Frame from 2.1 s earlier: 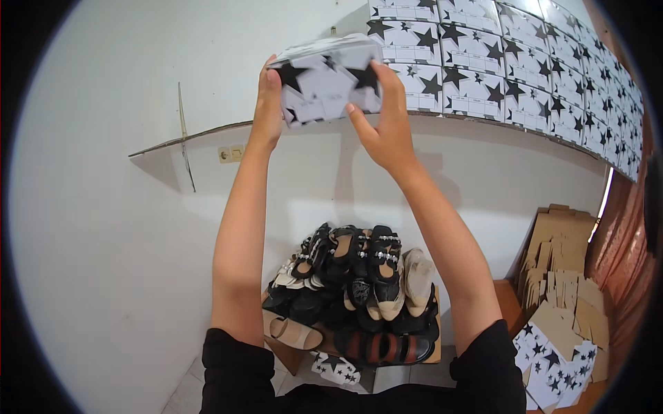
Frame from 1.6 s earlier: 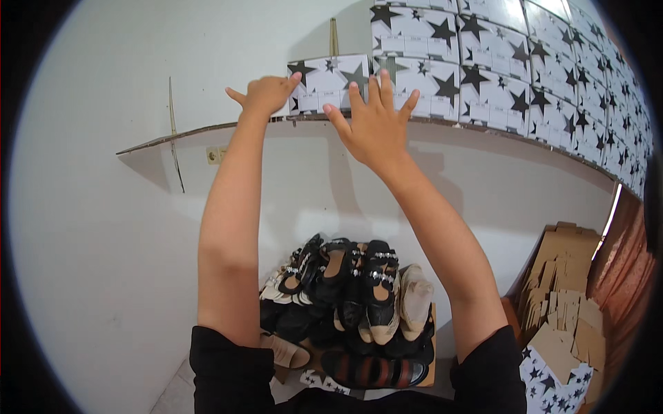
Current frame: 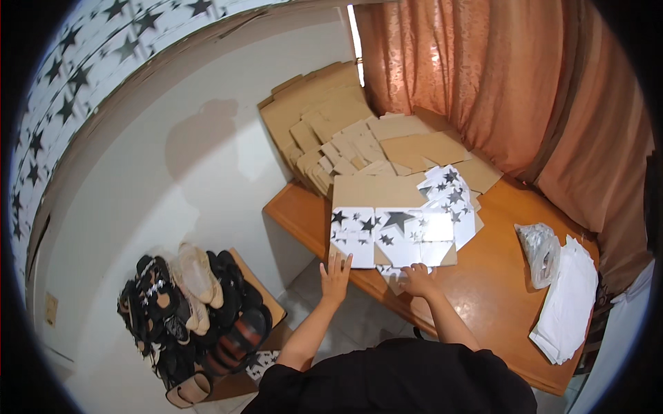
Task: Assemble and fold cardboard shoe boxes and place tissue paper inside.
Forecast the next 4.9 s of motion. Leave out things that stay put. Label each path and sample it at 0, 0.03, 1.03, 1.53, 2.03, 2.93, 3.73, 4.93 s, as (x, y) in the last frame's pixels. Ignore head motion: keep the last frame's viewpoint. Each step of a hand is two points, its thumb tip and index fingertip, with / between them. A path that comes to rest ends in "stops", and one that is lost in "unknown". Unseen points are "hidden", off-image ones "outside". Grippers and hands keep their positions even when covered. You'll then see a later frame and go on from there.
star-patterned shoe box: (392, 223) (392, 223) (414, 213) (476, 239) (485, 329) (459, 312) (452, 305) (451, 315)
left hand: (342, 276)/(350, 255) (342, 272)/(351, 252) (356, 217)/(355, 217) (418, 205)/(413, 205) (443, 277)/(448, 291) (450, 249)/(456, 265) (430, 258)/(438, 263) (442, 254)/(443, 257)
right hand: (398, 285)/(403, 269) (401, 284)/(405, 268) (464, 257)/(494, 244) (527, 299)/(523, 295) (516, 371)/(519, 354) (513, 335)/(500, 322) (501, 327)/(485, 326) (495, 342)/(487, 340)

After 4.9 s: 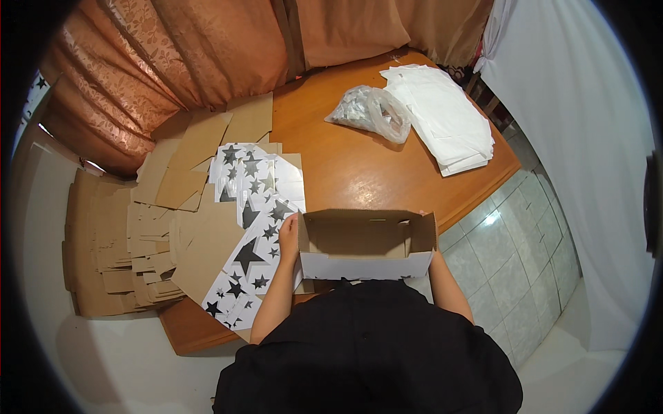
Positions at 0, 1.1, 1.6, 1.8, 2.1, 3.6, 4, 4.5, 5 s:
star-patterned shoe box: (366, 245) (369, 243) (372, 246) (370, 245) (371, 244) (368, 244) (375, 216) (362, 230) (360, 228)
left hand: (297, 218)/(302, 216) (309, 247)/(282, 222) (335, 257)/(337, 247) (336, 256)/(336, 243) (332, 258)/(333, 244) (317, 229)/(302, 221) (264, 208)/(284, 209) (327, 250)/(320, 237) (353, 258)/(352, 240)
right hand: (423, 211)/(415, 217) (450, 225)/(443, 206) (442, 219)/(426, 204) (433, 221)/(423, 204) (405, 238)/(420, 205) (425, 215)/(421, 214) (469, 185)/(448, 193) (419, 234)/(421, 226) (375, 254)/(370, 236)

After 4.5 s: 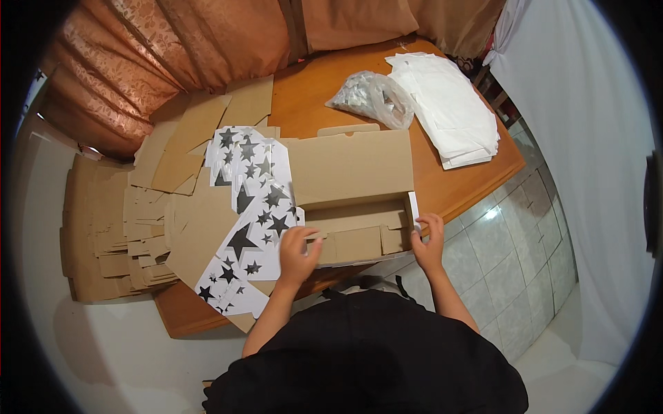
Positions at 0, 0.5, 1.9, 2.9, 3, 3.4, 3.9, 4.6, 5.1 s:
star-patterned shoe box: (355, 223) (355, 219) (362, 180) (363, 170) stops
white tissue paper sheet: (446, 108) (446, 108) (446, 108) (459, 97) (459, 96) (465, 114) (378, 143) (362, 176) (360, 185)
left hand: (320, 240)/(313, 226) (348, 248)/(348, 229) (308, 228)/(307, 204) (401, 160)/(397, 144) (423, 150)/(422, 130) (432, 137)/(432, 131) (344, 162)/(319, 156) (340, 160)/(328, 144) (378, 201)/(387, 186)
right hand: (416, 228)/(419, 220) (371, 245)/(366, 226) (402, 184)/(392, 164) (452, 125)/(447, 120) (457, 139)/(450, 132) (498, 120)/(511, 91) (430, 153)/(420, 151) (392, 163)/(402, 162) (422, 157)/(427, 147)

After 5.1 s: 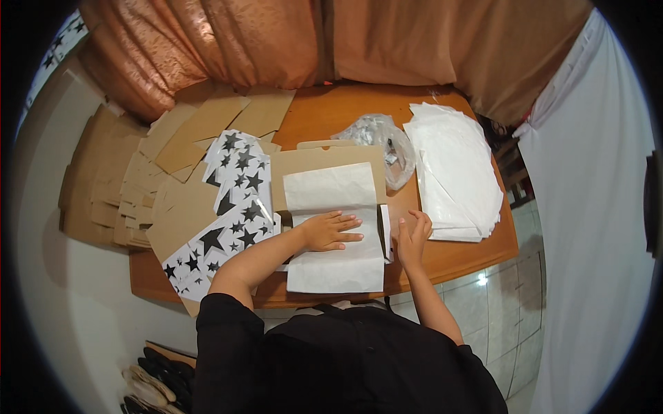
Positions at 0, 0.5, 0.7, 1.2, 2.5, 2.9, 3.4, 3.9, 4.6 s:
white tissue paper sheet: (334, 228) (336, 246) (336, 242) (334, 241) (335, 240) (338, 240) (345, 240) (342, 239) (338, 237)
small silica gel packet: hidden hidden hidden hidden hidden hidden (390, 163) (393, 161) (346, 230)
left hand: (345, 248)/(361, 236) (345, 247)/(360, 241) (349, 247)/(365, 244) (341, 248)/(352, 239) (316, 228)/(323, 213) (322, 249)/(322, 242) (347, 224)/(347, 216) (340, 240)/(339, 230) (330, 269)/(319, 266)
right hand: (401, 220)/(412, 211) (404, 233)/(409, 228) (405, 229)/(405, 225) (399, 236)/(398, 229) (360, 234)/(359, 228) (361, 233)/(359, 220) (393, 169)/(393, 162) (399, 170)/(400, 168) (381, 175)/(397, 163)

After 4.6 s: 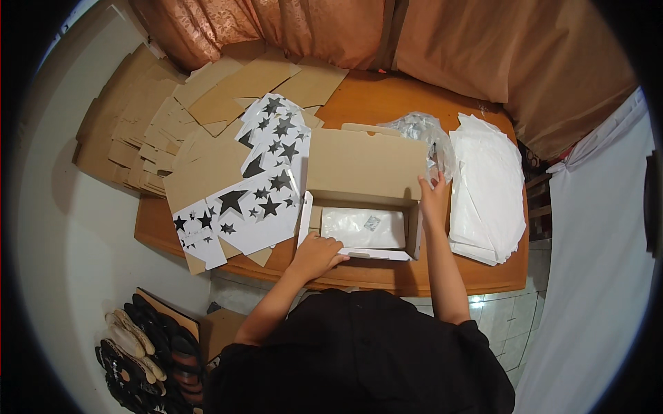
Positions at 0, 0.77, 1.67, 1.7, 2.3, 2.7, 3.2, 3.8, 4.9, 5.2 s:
left hand: (346, 257)/(336, 253) (357, 266)/(368, 257) (354, 268)/(361, 257) (350, 263)/(355, 251) (330, 239)/(319, 209) (332, 241)/(322, 213) (332, 236)/(323, 212) (333, 236)/(324, 211) (320, 241)/(303, 226) (351, 249)/(322, 242)
right hand: (420, 176)/(436, 168) (395, 245)/(436, 216) (389, 246)/(400, 229) (388, 246)/(400, 229) (387, 243)/(402, 226) (392, 244)/(398, 228) (370, 249)/(368, 241) (366, 242)/(361, 233) (412, 177)/(415, 163) (411, 201)/(408, 198)

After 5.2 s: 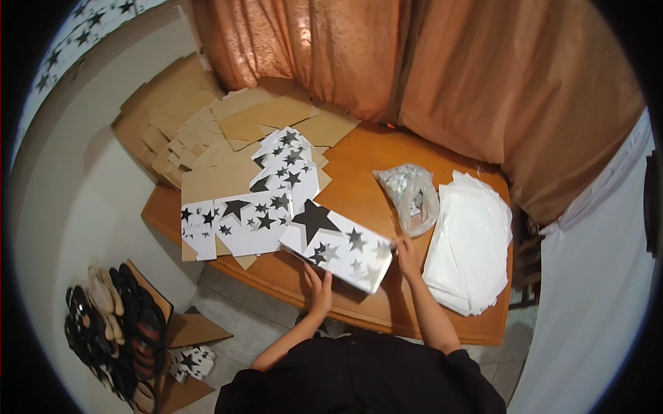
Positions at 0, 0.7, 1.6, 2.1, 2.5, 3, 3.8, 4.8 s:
star-patterned shoe box: (338, 246) (285, 310) hidden hidden hidden hidden hidden hidden
left hand: (328, 272)/(304, 262) (285, 341)/(260, 316) unknown
right hand: (393, 241)/(392, 240) (335, 338)/(344, 297) unknown

